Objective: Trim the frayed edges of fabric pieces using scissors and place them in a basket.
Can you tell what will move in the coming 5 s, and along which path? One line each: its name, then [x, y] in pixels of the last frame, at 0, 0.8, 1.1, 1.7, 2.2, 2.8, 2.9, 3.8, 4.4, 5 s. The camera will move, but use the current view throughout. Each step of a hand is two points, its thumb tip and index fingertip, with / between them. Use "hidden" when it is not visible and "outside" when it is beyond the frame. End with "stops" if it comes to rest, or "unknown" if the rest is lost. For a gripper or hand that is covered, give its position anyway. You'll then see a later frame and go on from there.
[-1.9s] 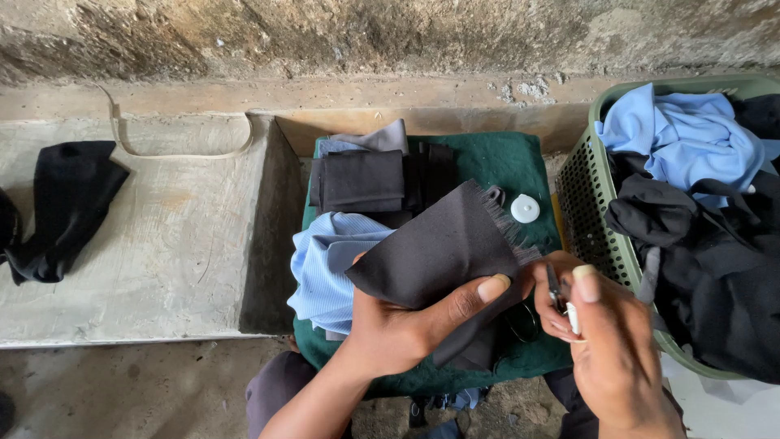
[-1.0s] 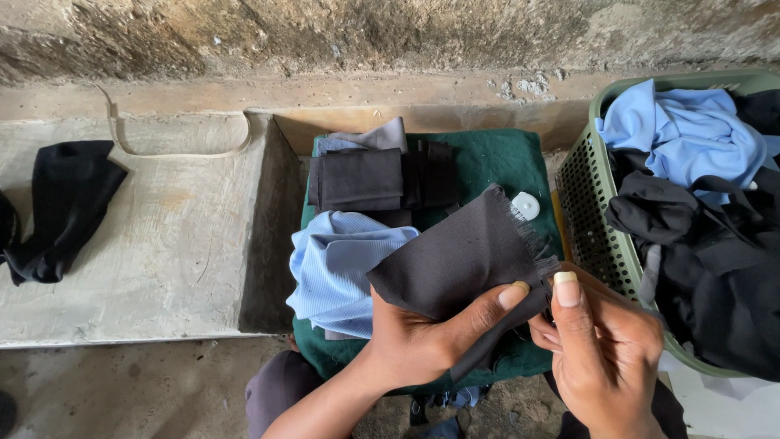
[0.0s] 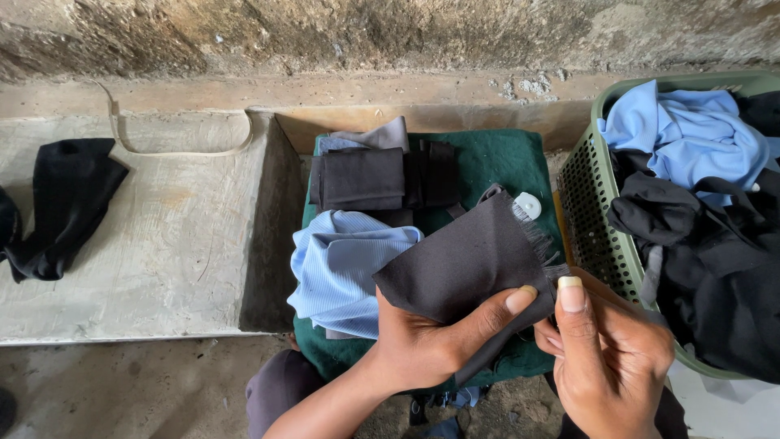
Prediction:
left hand: [526, 291]/[513, 301] [525, 291]/[517, 291] [524, 291]/[516, 286] [525, 292]/[524, 278] [526, 294]/[521, 280] [530, 297]/[531, 281] [528, 299]/[529, 279] [535, 298]/[534, 272] [535, 297]/[536, 268] [538, 302]/[538, 279]
right hand: [567, 284]/[572, 351] [565, 284]/[571, 349] [566, 282]/[571, 347] [567, 282]/[572, 347] [572, 282]/[571, 348] [570, 284]/[586, 355] [571, 282]/[591, 356] [576, 281]/[587, 354] stops

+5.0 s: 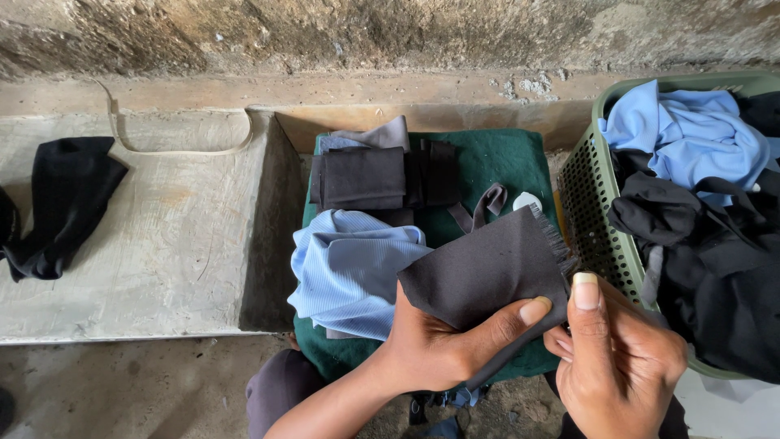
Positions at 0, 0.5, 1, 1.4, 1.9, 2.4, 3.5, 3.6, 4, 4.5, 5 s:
dark grey fabric strip with frayed edge: [490, 273] [491, 274] [484, 272] [482, 284] [468, 325] [479, 323] [473, 325] [472, 325] [482, 320] [469, 317] [479, 317]
small thread snips with white handle: hidden hidden [578, 300] [594, 310] [631, 304] [594, 331] [631, 339] [638, 333] [604, 342] [526, 313] [533, 318]
left hand: [541, 303]/[541, 280] [542, 303]/[539, 279] [530, 303]/[532, 283] [515, 311]/[524, 278] [470, 292]/[447, 312] [494, 299]/[487, 301] [484, 292]/[474, 300] [482, 290]/[473, 302] [494, 299]/[487, 304] [471, 283]/[471, 293] [477, 291]/[482, 291]
right hand: [582, 281]/[584, 355] [580, 281]/[577, 348] [588, 292]/[549, 266] [535, 289]/[559, 324] [577, 274]/[560, 275] [514, 329]/[531, 323] [560, 306]/[552, 330] [574, 298]/[556, 317] [533, 323]/[531, 319] [540, 322]/[512, 322] [545, 311]/[547, 360]

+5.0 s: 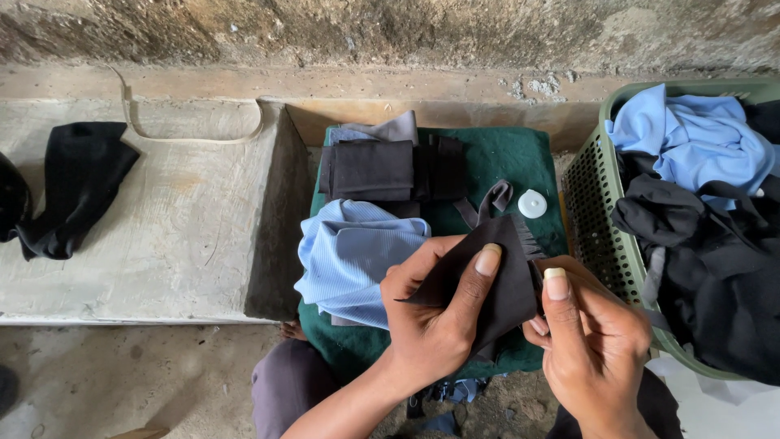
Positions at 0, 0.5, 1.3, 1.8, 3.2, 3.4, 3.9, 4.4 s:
dark grey fabric strip with frayed edge: [487, 280] [498, 286] [496, 285] [496, 285] [496, 284] [506, 288] [511, 290] [512, 291]
small thread snips with white handle: [537, 288] hidden hidden hidden [539, 270] [548, 272] hidden hidden
left hand: [487, 255]/[491, 258] [495, 257]/[502, 259] [497, 258]/[504, 258] [497, 259]/[504, 257] [495, 255]/[500, 263] [507, 260]/[510, 266] stops
right hand: [549, 280]/[550, 328] [555, 277]/[544, 312] [555, 273]/[544, 313] [554, 273]/[540, 308] [553, 270]/[535, 309] [563, 266]/[552, 319] [564, 265]/[563, 322] [564, 265]/[569, 323]

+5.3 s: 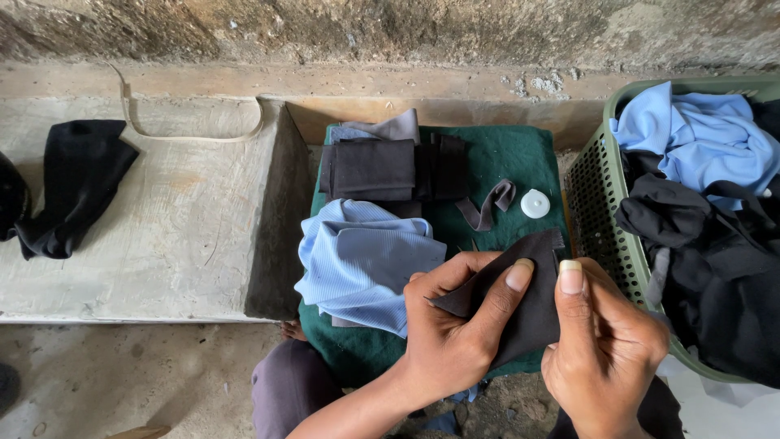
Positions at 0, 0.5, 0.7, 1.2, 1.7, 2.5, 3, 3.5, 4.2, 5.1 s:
dark grey fabric strip with frayed edge: [518, 298] [519, 297] [528, 305] [531, 306] [531, 307] [530, 305] [533, 307] [532, 312] [522, 313] [524, 314]
left hand: [518, 267]/[523, 275] [519, 269]/[518, 285] [530, 275]/[528, 291] [534, 274]/[532, 296] [535, 275]/[533, 294] [535, 272]/[532, 289] [538, 274]/[534, 291] [543, 281]/[525, 314] [544, 276]/[494, 322] [545, 280]/[496, 322]
right hand: [570, 270]/[570, 327] [574, 271]/[582, 335] [584, 270]/[580, 329] [587, 268]/[572, 322] [589, 268]/[572, 323] [584, 263]/[575, 324] [592, 265]/[577, 320] [598, 262]/[552, 267] [596, 265]/[564, 310] [598, 264]/[567, 311]

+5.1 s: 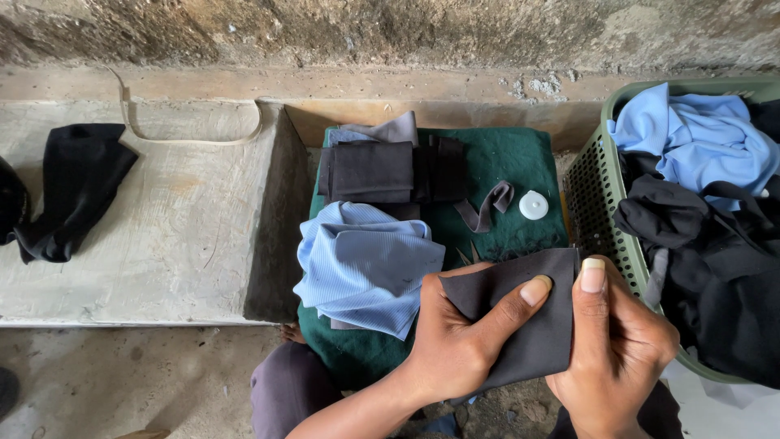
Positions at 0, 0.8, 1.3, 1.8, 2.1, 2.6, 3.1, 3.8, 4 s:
dark grey fabric strip with frayed edge: [520, 318] [520, 317] [489, 292] [506, 313] [509, 354] outside [498, 388] [420, 249] [419, 245]
small thread snips with white handle: hidden [585, 262] [598, 249] [614, 341] [685, 369] [747, 437] [598, 430] [548, 367] [551, 359]
left hand: [542, 284]/[493, 327] [541, 281]/[501, 324] [506, 254]/[467, 297] [526, 287]/[526, 302] [530, 322]/[522, 336] [537, 413]/[534, 413] [564, 373]/[559, 410] [362, 12]/[313, 146] [337, 2]/[221, 182]
right hand: [594, 268]/[564, 315] [605, 260]/[574, 306] [573, 245]/[560, 227] [537, 325]/[529, 310] [607, 330]/[574, 319] [659, 384]/[617, 387] outside [501, 379]/[520, 381] [511, 370]/[517, 362]

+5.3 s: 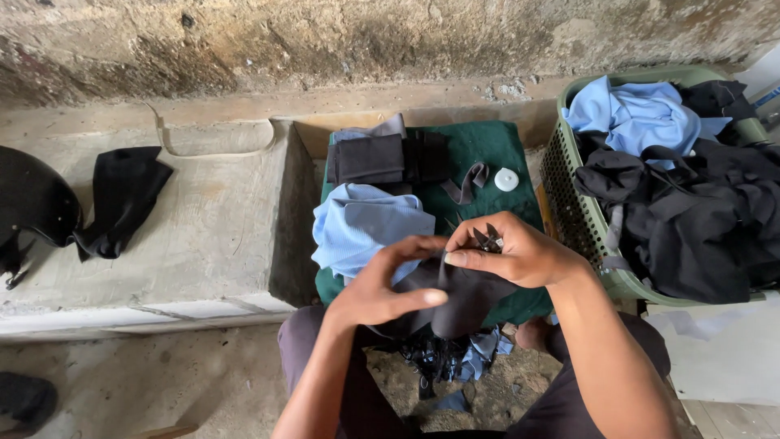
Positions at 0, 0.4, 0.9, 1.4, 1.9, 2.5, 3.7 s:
dark grey fabric strip with frayed edge: [451, 299] [430, 252] [447, 249] [443, 240] [449, 251] [449, 234] [450, 226]
small thread snips with white handle: [489, 241] [516, 221] [505, 241] [497, 254] [502, 251] [510, 247] [510, 247]
left hand: [449, 300]/[452, 244] [454, 239]/[449, 230] [454, 224]/[445, 231] [419, 237]/[418, 248] [428, 256]/[423, 256] [463, 212]/[432, 240] [457, 207]/[454, 222]
right hand: [448, 251]/[449, 263] [482, 234]/[493, 236] [492, 239]/[492, 233] [490, 262]/[492, 242] [482, 260]/[489, 273] [505, 220]/[499, 216] [516, 202]/[508, 201]

